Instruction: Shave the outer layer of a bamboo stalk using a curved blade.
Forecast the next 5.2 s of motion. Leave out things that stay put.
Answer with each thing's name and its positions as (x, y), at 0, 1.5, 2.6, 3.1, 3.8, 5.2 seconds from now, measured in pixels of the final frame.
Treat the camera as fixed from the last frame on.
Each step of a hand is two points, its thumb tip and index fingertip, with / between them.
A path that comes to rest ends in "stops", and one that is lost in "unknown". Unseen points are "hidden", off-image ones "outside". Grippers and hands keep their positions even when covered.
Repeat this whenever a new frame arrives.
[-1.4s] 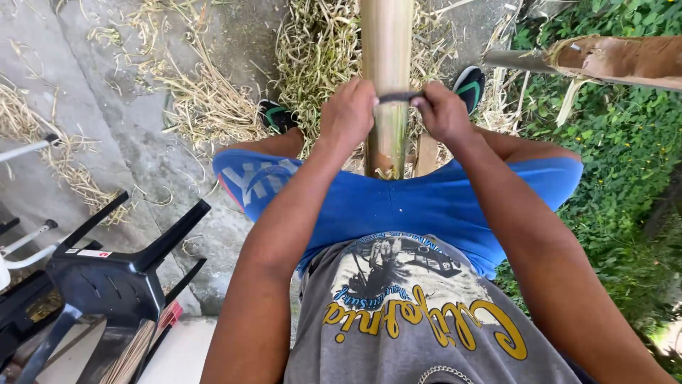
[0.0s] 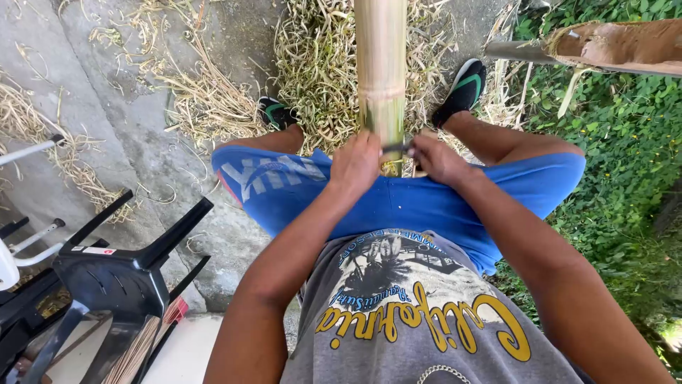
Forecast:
curved metal blade: (396, 148) (396, 79) (394, 107) (394, 90) (397, 70) (398, 138)
left hand: (381, 154)/(374, 144) (373, 78)/(368, 75) (369, 106)/(365, 111) (371, 82)/(366, 80) (379, 68)/(373, 67) (377, 140)/(373, 138)
right hand: (413, 149)/(417, 147) (414, 81)/(423, 85) (413, 115)/(415, 120) (408, 92)/(422, 96) (409, 78)/(422, 85) (413, 142)/(423, 142)

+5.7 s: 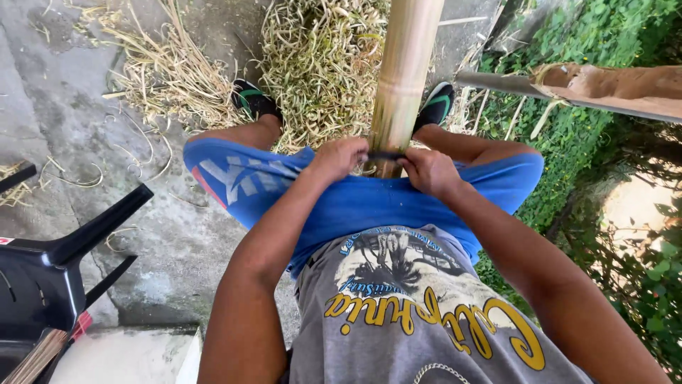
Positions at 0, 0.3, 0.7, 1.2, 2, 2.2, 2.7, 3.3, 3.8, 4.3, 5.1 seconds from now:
curved metal blade: (387, 156) (399, 87) (390, 147) (378, 160) (393, 108) (390, 97) (381, 81) (379, 82) (380, 129) (368, 153) (387, 98)
left hand: (365, 147)/(363, 147) (376, 83)/(372, 88) (364, 146)/(362, 146) (356, 150)/(357, 149) (363, 111)/(362, 115) (369, 88)/(364, 91) (359, 77)/(357, 79) (359, 89)/(357, 90) (357, 127)/(359, 127) (348, 151)/(348, 150) (366, 94)/(360, 95)
right hand: (404, 154)/(412, 157) (412, 95)/(423, 99) (407, 153)/(414, 154) (392, 166)/(402, 165) (406, 120)/(413, 120) (402, 106)/(412, 109) (393, 93)/(405, 97) (392, 95)/(405, 101) (394, 135)/(401, 139) (381, 162)/(387, 155) (401, 106)/(412, 109)

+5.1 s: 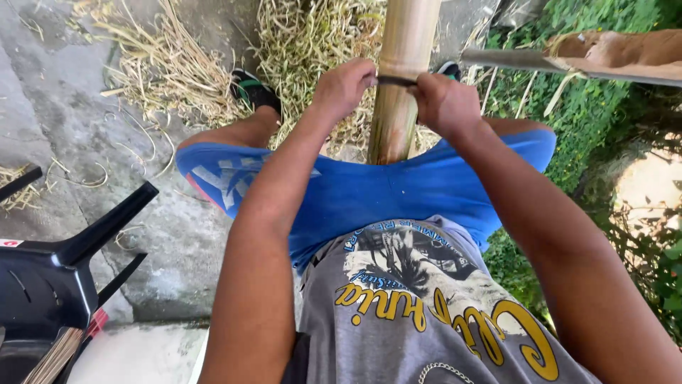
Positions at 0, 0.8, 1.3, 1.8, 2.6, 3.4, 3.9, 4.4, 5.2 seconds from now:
curved metal blade: (396, 81) (399, 100) (410, 70) (405, 103) (407, 84) (495, 42) outside (424, 30) (397, 128)
pale round bamboo stalk: (402, 73) (402, 73) (402, 73) (402, 73) (402, 73) (402, 73) (407, 16) (412, 34) (406, 57)
left hand: (375, 77)/(368, 79) (374, 96)/(368, 103) (384, 66)/(383, 71) (379, 99)/(376, 105) (382, 78)/(379, 84) (355, 42)/(323, 44) (412, 92)/(388, 85) (407, 107)/(363, 69) (372, 119)/(364, 123)
right hand: (411, 89)/(423, 91) (415, 106)/(425, 113) (423, 83)/(435, 88) (424, 112)/(430, 113) (419, 88)/(430, 96) (498, 76)/(485, 90) outside (451, 42)/(452, 61) (417, 123)/(426, 129)

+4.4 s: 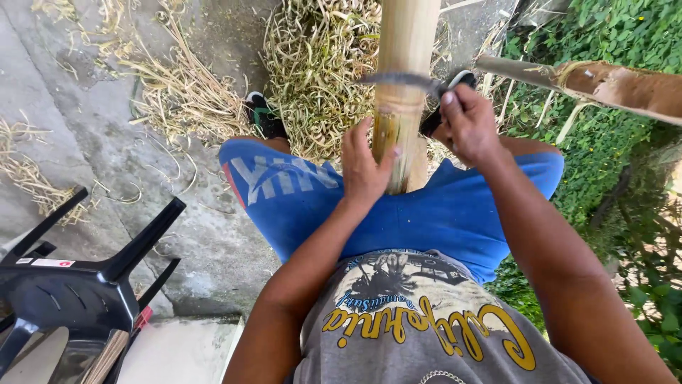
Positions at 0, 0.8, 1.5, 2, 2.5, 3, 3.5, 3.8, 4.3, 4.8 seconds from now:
curved metal blade: (418, 82) (398, 170) (399, 168) (397, 152) (402, 104) (397, 129) (393, 189) (406, 103) (399, 173) (402, 132)
pale round bamboo stalk: (403, 94) (402, 120) stops
left hand: (405, 154)/(362, 119) (374, 163)/(366, 166) (375, 171)/(372, 172) (373, 151)/(372, 151) (373, 99)/(372, 102) (371, 127)/(368, 132) (365, 180)/(369, 182) (380, 102)/(377, 102) (374, 179)/(375, 181) (380, 131)/(379, 131)
right hand: (445, 94)/(447, 110) (417, 165)/(427, 169) (419, 171)/(431, 175) (416, 164)/(426, 171) (419, 110)/(433, 118) (418, 133)/(428, 139) (411, 185)/(419, 185) (419, 111)/(430, 115) (415, 178)/(421, 177) (414, 133)/(423, 137)

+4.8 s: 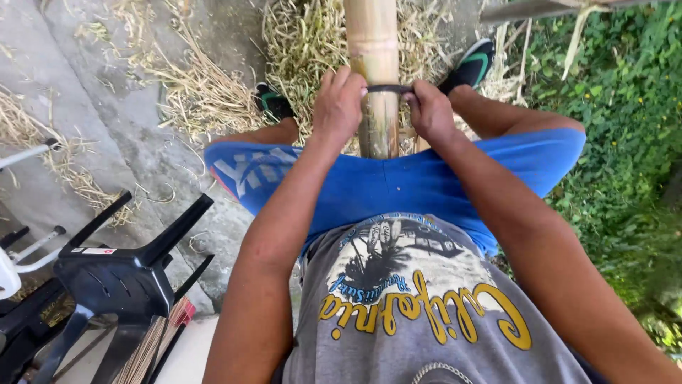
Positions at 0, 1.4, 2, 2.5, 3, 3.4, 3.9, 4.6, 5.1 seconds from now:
curved metal blade: (389, 89) (387, 113) (385, 43) (387, 118) (387, 89) (389, 57) (394, 125) (387, 138) (393, 117)
left hand: (364, 89)/(362, 88) (358, 113)/(358, 116) (357, 40)/(353, 41) (361, 120)/(361, 122) (360, 84)/(359, 90) (360, 55)/(359, 55) (369, 126)/(369, 125) (360, 143)/(360, 144) (364, 114)/(364, 117)
right hand: (405, 90)/(415, 93) (407, 118)/(417, 121) (400, 49)/(418, 56) (407, 124)/(417, 124) (403, 95)/(415, 97) (407, 64)/(418, 67) (418, 129)/(427, 130) (409, 144)/(413, 142) (413, 125)/(427, 128)

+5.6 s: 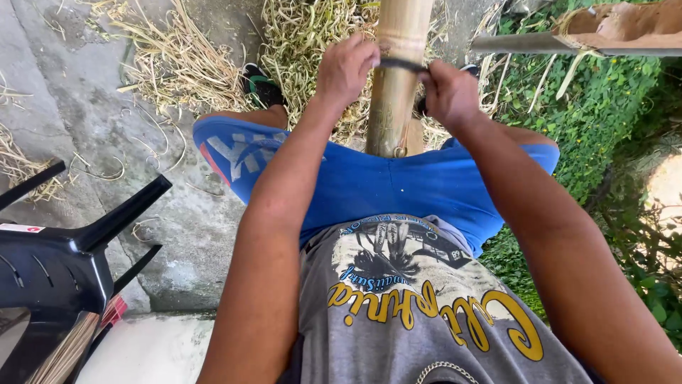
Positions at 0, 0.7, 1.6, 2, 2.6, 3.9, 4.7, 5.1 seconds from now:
curved metal blade: (403, 64) (400, 59) (401, 103) (394, 107) (393, 131) outside (397, 57) (399, 93)
pale round bamboo stalk: (396, 77) (396, 77) (396, 77) (396, 77) (396, 77) (399, 53) (394, 65) (394, 65)
left hand: (377, 56)/(373, 60) (374, 55)/(371, 56) (373, 97)/(375, 98) (371, 100)/(370, 105) (367, 132)/(368, 133) (404, 117)/(385, 102) (379, 48)/(369, 41) (380, 88)/(364, 95)
right hand: (418, 73)/(434, 79) (414, 67)/(428, 74) (415, 117)/(428, 123) (416, 113)/(426, 121) (412, 139)/(423, 143) outside/(461, 18) (413, 66)/(426, 77) (410, 100)/(423, 107)

